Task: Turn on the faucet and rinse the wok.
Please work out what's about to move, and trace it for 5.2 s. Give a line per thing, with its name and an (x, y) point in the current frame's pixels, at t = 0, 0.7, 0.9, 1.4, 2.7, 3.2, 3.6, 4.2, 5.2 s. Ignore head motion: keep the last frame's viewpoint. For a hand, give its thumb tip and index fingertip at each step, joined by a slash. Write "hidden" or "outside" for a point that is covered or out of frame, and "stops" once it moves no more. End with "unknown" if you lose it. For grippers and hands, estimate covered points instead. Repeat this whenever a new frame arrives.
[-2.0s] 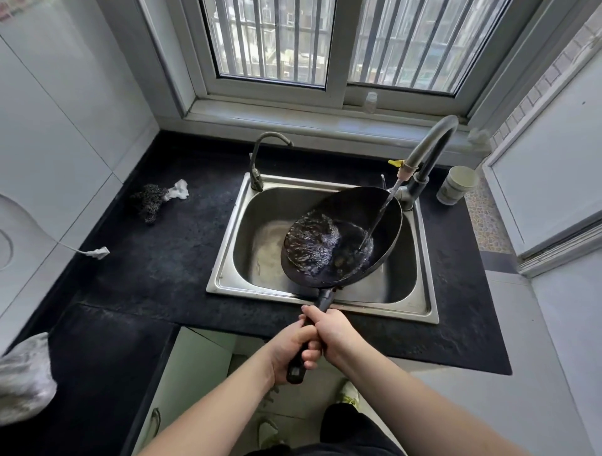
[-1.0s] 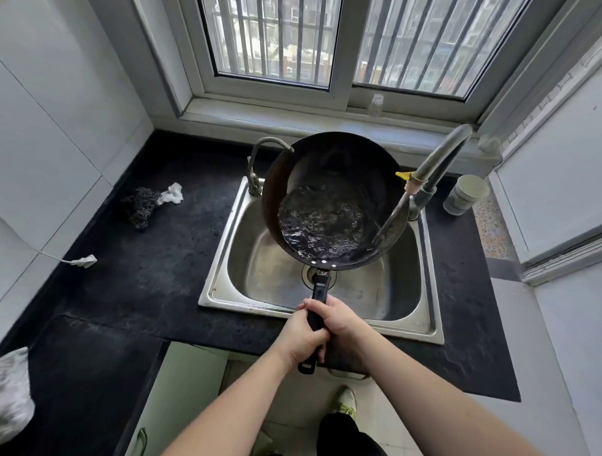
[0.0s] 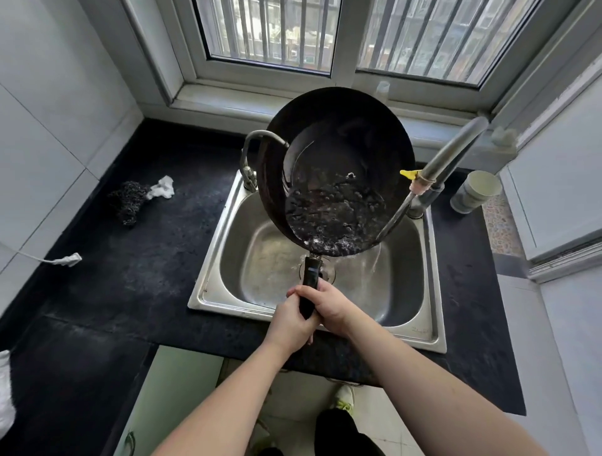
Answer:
black wok with long handle: (335, 172) (345, 179) (350, 175) (347, 195) (325, 175) (320, 187) (328, 204) (332, 238) (334, 278)
left hand: (318, 309)/(314, 304) (336, 323)/(334, 316) (341, 323)/(340, 314) (349, 324)/(350, 325) (317, 309)/(310, 304) (310, 319)/(306, 308) (304, 325)/(303, 317) (294, 341)/(293, 340) (300, 340)/(299, 347)
right hand: (294, 289)/(290, 293) (312, 297)/(311, 300) (319, 294)/(322, 297) (324, 296)/(329, 303) (293, 290)/(289, 295) (285, 294)/(283, 303) (285, 301)/(282, 307) (278, 312)/(277, 320) (284, 307)/(285, 326)

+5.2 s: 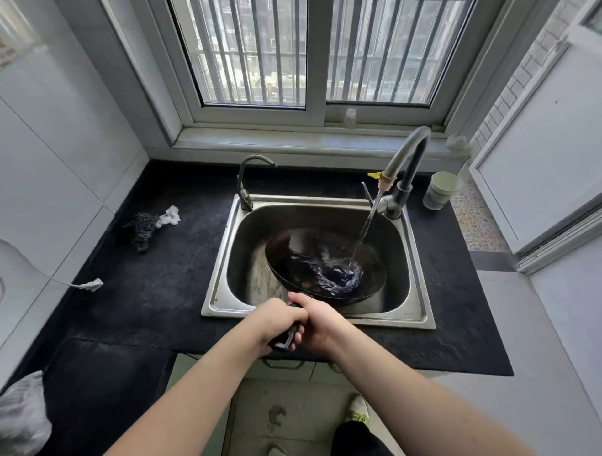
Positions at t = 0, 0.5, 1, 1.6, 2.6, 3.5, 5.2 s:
black wok with long handle: (325, 265) (319, 267) (314, 266) (305, 251) (323, 259) (321, 269) (371, 243)
left hand: (302, 320)/(302, 324) (318, 302)/(316, 304) (311, 319)/(312, 322) (277, 306)/(279, 320) (267, 257)/(274, 255) (336, 220)/(333, 232) (437, 227)/(430, 234)
right hand: (287, 298)/(289, 311) (306, 284)/(306, 306) (293, 289)/(299, 315) (264, 288)/(264, 297) (265, 248)/(262, 255) (330, 242)/(322, 252) unknown

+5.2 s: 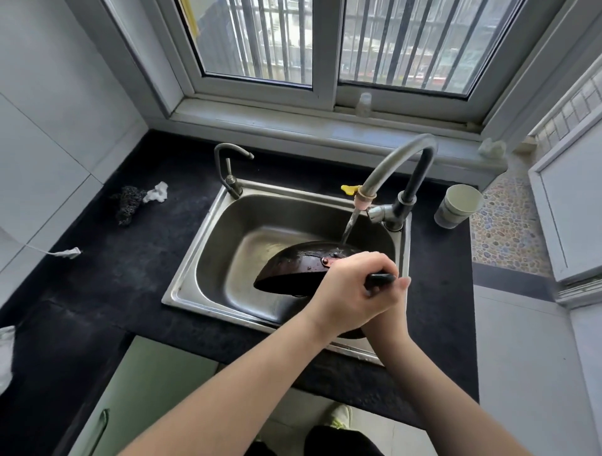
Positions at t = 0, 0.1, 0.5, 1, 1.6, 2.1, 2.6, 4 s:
black wok with long handle: (315, 277) (313, 273) (327, 260) (330, 266) (319, 271) (315, 266) (309, 269) (250, 259)
left hand: (399, 274)/(390, 280) (401, 266)/(389, 274) (362, 266)/(350, 279) (356, 297)/(351, 309) (296, 269)/(300, 288) (290, 243)/(289, 265) (290, 270)/(293, 286) (276, 135)/(260, 169)

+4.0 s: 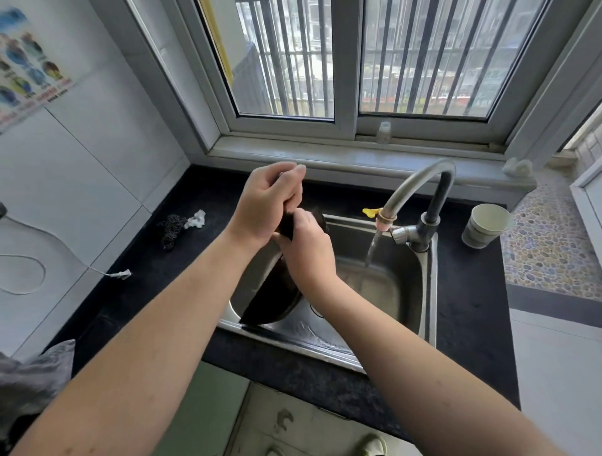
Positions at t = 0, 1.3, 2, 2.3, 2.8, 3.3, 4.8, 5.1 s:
black wok with long handle: (280, 277) (336, 307) (346, 294) (357, 306) (349, 299) (329, 292) (345, 300) (337, 294)
left hand: (302, 168)/(289, 197) (376, 225)/(371, 241) (357, 190)/(349, 219) (342, 192)/(338, 213) (308, 193)/(303, 211) (264, 195)/(260, 208) (308, 189)/(304, 203) (288, 188)/(287, 197)
right hand: (272, 232)/(287, 216) (340, 260)/(343, 252) (435, 323)/(427, 319) (441, 304)/(427, 302) (441, 299)/(428, 297) (443, 310)/(430, 307) (434, 305)/(421, 302) (433, 310)/(420, 308)

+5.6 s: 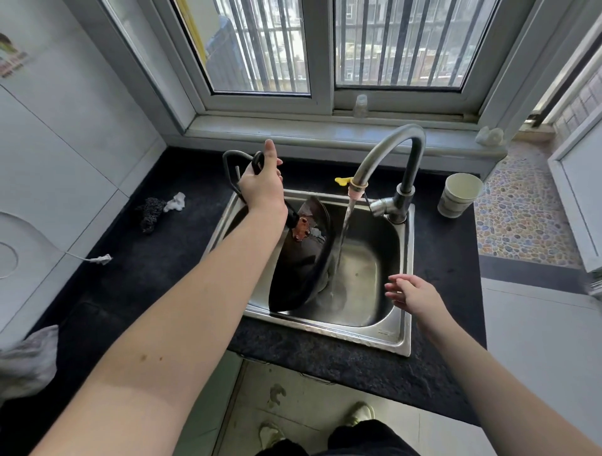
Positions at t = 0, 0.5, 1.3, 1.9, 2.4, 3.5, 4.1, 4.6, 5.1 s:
black wok with long handle: (302, 256) (307, 237) (321, 268) (331, 271) (310, 290) (269, 282) (304, 302) (304, 296) (308, 290)
left hand: (272, 142)/(279, 164) (268, 95)/(273, 111) (312, 167)/(298, 161) (329, 195)/(318, 192) (310, 234)/(307, 222) (300, 314)/(319, 319) (252, 315)/(254, 331) (288, 316)/(306, 342) (330, 332)/(322, 342)
right hand: (400, 281)/(388, 280) (398, 284)/(386, 283) (401, 278)/(389, 277) (381, 281)/(368, 281) (311, 233)/(294, 254) unknown

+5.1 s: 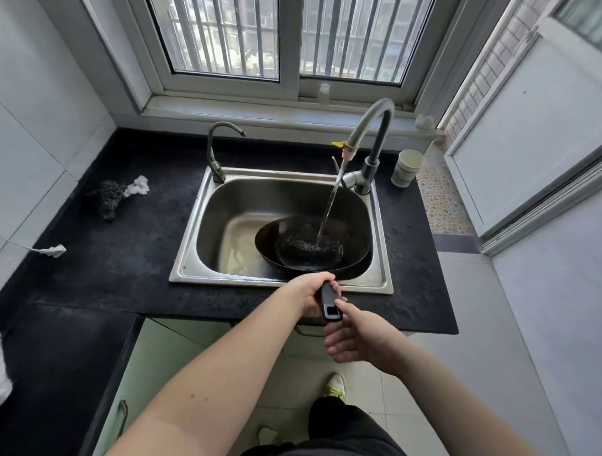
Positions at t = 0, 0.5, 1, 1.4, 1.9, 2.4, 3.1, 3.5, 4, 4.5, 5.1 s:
black wok with long handle: (312, 244) (312, 245) (326, 237) (323, 233) (323, 233) (324, 233) (325, 232) (325, 226) (317, 229) (305, 220) (291, 221)
left hand: (335, 279)/(334, 285) (335, 283)/(329, 283) (334, 284)/(330, 283) (335, 288)/(332, 290) (335, 287)/(331, 290) (335, 287)/(330, 290) (338, 284)/(336, 287) (328, 262)/(328, 262) (322, 288)/(329, 282) (297, 314)/(298, 311) (305, 305)/(301, 304)
right hand: (333, 301)/(325, 334) (362, 263)/(354, 281) (369, 191)/(358, 194) (340, 159)/(335, 157) (328, 168)/(328, 167) (342, 164)/(336, 166) (370, 184)/(360, 191) (342, 271)/(339, 275) (313, 260)/(305, 286) (278, 288)/(274, 300) (280, 288)/(280, 303)

